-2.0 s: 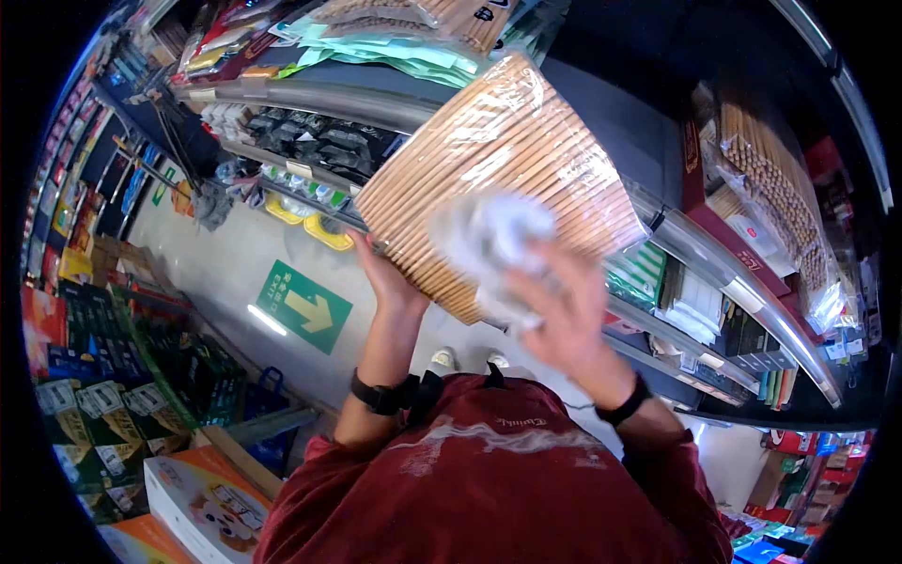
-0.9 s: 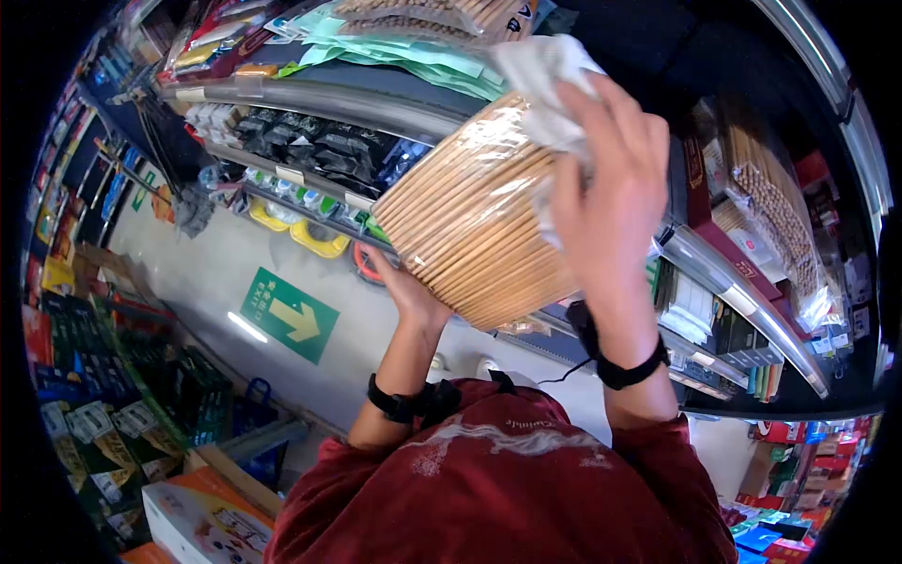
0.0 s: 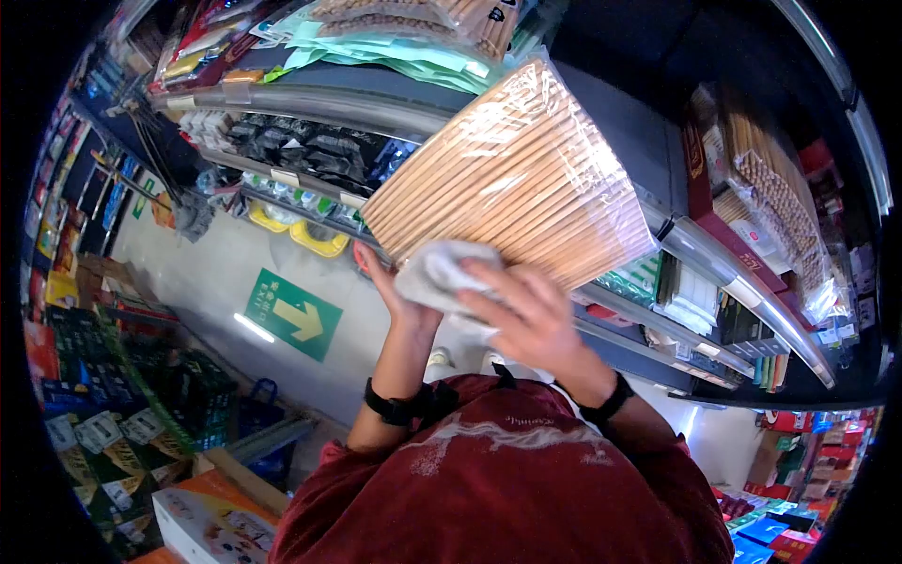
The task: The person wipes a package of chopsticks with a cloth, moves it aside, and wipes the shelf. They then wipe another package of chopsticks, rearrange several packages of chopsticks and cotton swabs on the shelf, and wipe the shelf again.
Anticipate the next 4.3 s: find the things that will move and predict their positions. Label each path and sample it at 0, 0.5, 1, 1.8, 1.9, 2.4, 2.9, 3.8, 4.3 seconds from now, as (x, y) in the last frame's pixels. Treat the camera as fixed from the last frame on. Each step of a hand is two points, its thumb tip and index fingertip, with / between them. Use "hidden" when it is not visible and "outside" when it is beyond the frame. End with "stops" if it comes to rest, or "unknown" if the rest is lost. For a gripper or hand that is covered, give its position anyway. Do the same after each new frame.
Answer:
white cleaning cloth: (447, 275) (572, 220) (475, 307) (580, 299) (545, 316) (570, 321) (675, 276) stops
wide clear pack of chopsticks: (507, 186) (508, 194) (509, 191) (509, 202) (510, 202) (512, 205) (514, 208) (532, 221) (547, 239)
right hand: (487, 309)/(471, 287) (552, 266)/(545, 233) (490, 349)/(473, 330) (560, 332)/(562, 310) (542, 344)/(536, 326) (575, 336)/(571, 325) (643, 266)/(645, 252) (577, 298)/(587, 268) (612, 294)/(619, 272)

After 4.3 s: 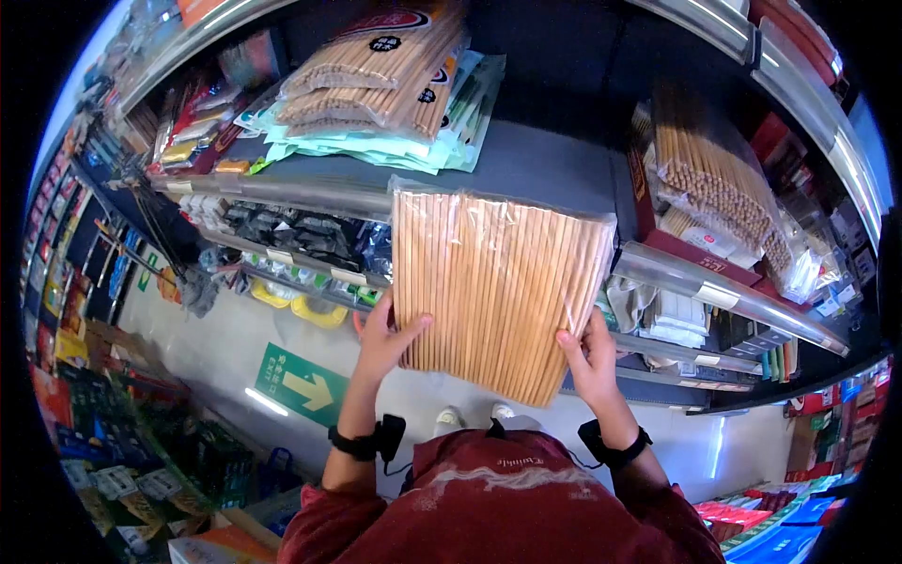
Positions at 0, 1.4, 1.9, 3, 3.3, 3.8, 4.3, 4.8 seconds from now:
wide clear pack of chopsticks: (498, 289) (555, 171) (560, 138) (573, 95) (566, 106) (563, 117) (560, 117) (556, 115)
left hand: (427, 315)/(410, 280) (495, 130)/(490, 127) (502, 87)/(490, 71) (512, 53)/(511, 60) (512, 68)/(515, 69) (528, 82)/(517, 81) (544, 103)/(528, 101) (532, 144)/(513, 116)
right hand: (563, 327)/(569, 306) (620, 199)/(638, 168) (633, 137)/(619, 133) (653, 90)/(639, 80) (640, 128)/(647, 115) (648, 136)/(659, 133) (641, 136)/(652, 136) (566, 127)/(572, 127)

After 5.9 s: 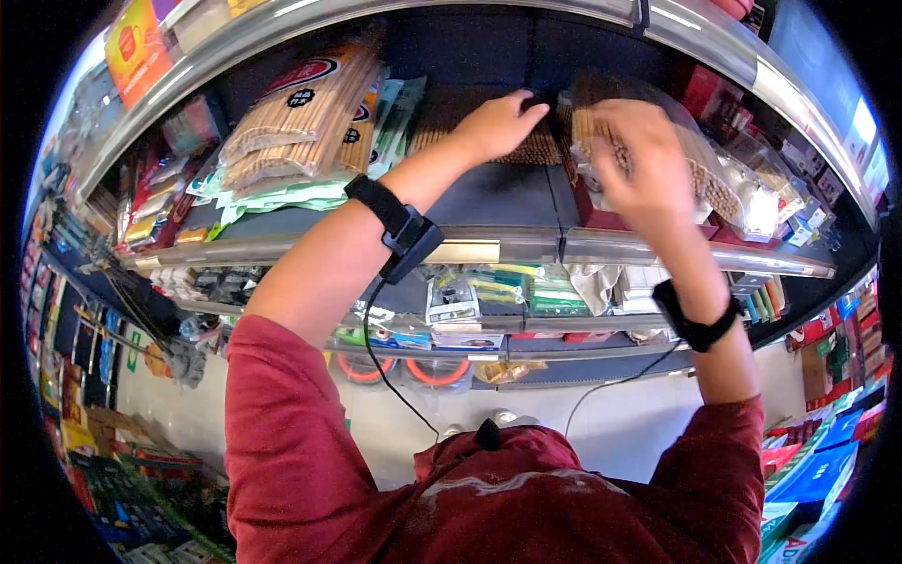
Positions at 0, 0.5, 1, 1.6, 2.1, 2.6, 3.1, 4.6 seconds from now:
wide clear pack of chopsticks: (648, 134) (648, 135) (656, 141) (638, 99) (517, 86) (494, 92) (485, 104) (514, 116)
red-label pack of chopsticks: hidden (649, 177) (649, 177) (649, 177) (649, 177) (649, 177) (649, 177) (649, 155)
left hand: (544, 106)/(527, 93) (602, 116)/(578, 117) (618, 113)/(578, 89) (570, 68)/(549, 47) (444, 69)/(441, 55) (420, 83)/(426, 76) (427, 96)/(433, 92) (593, 115)/(575, 124)
right hand: (606, 136)/(608, 113) (717, 148)/(717, 157) (715, 146)/(701, 155) (701, 98)/(698, 108) (566, 65)/(563, 71) (531, 89)/(530, 87) (525, 100)/(533, 100) (617, 105)/(646, 103)

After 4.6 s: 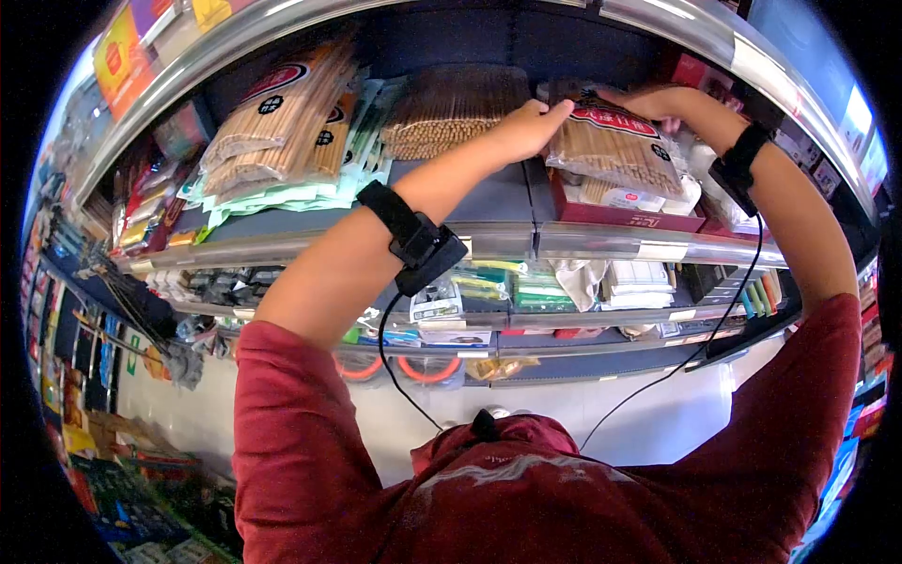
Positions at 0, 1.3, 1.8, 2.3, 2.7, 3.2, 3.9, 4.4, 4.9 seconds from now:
red-label pack of chopsticks: (613, 141) (610, 121) (520, 81) (470, 81) (468, 89) (467, 82) (460, 76) (454, 100) (454, 100)
left hand: (566, 105)/(550, 115) (588, 113)/(577, 87) (476, 71)/(467, 61) (438, 79)/(427, 69) (438, 85)/(429, 69) (442, 84)/(432, 68) (454, 98)/(446, 77) (264, 106)/(248, 110) (211, 140)/(207, 137)
right hand: (590, 93)/(625, 92) (607, 94)/(616, 105) (529, 53)/(522, 54) (471, 69)/(475, 61) (470, 80)/(486, 71) (461, 108)/(475, 91) (476, 119)/(464, 89) (328, 65)/(359, 61) (268, 76)/(296, 100)

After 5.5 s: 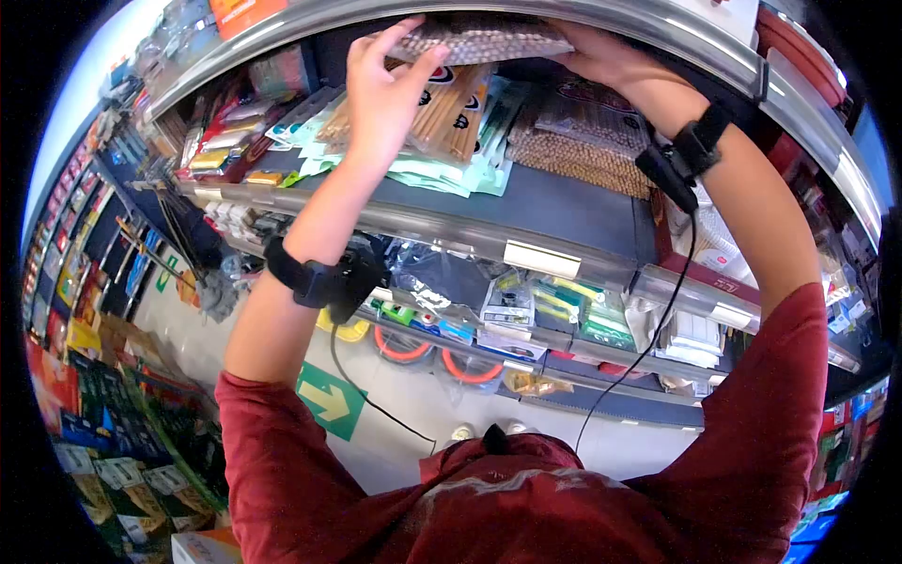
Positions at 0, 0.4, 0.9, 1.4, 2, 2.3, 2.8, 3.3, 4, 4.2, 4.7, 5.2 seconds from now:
red-label pack of chopsticks: (479, 39) (613, 82) (616, 96) (614, 100) (601, 103) (587, 101) (608, 124) stops
red-label pack of chopsticks: (420, 110) (420, 110) (420, 110) (420, 110) (420, 110) (420, 110) (412, 97) (392, 104) (480, 73) (564, 73) (626, 91) (621, 86)
left hand: (446, 49)/(418, 19) (577, 87)/(565, 51) (594, 103)/(590, 75) (591, 105)/(587, 86) (578, 116)/(557, 88) (534, 133)/(528, 104) (383, 100)/(368, 74) (358, 136)/(338, 111) (456, 98)/(435, 61) (536, 90)/(515, 51) (604, 101)/(592, 66) (606, 100)/(588, 72)
right hand: outside/(538, 4) (643, 53)/(626, 53) (640, 84)/(629, 87) (630, 80)/(625, 96) (613, 95)/(620, 78) (593, 90)/(607, 75) (462, 72)/(481, 76) (418, 72)/(428, 81) (532, 33)/(534, 30) (600, 47)/(599, 37) (646, 71)/(644, 61) (639, 65)/(637, 60)

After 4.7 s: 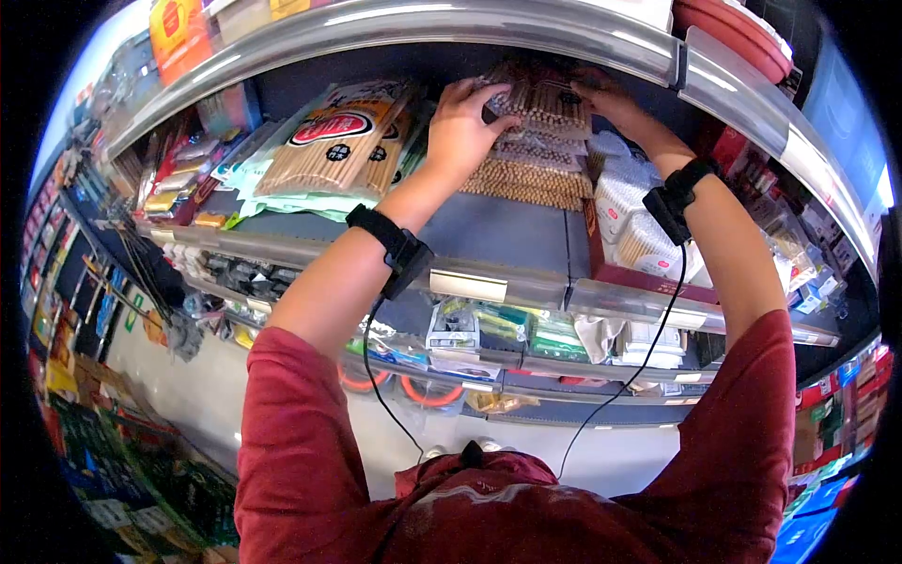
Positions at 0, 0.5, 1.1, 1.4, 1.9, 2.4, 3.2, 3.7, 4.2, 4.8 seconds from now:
red-label pack of chopsticks: (538, 103) (538, 98) (520, 110) stops
red-label pack of chopsticks: (327, 141) (327, 141) (327, 141) (327, 141) (327, 141) (332, 150) (434, 87) (531, 81) (532, 82) (524, 91)
left hand: (518, 117)/(504, 82) (522, 115)/(503, 88) (501, 125)/(486, 95) (484, 124)/(468, 88) (294, 160)/(289, 164) (280, 190)/(264, 166) (375, 119)/(357, 86) (492, 92)/(474, 62) (502, 92)/(484, 66) (494, 106)/(463, 80)
right hand: (569, 79)/(568, 69) (563, 74)/(563, 69) (529, 108)/(535, 78) unknown

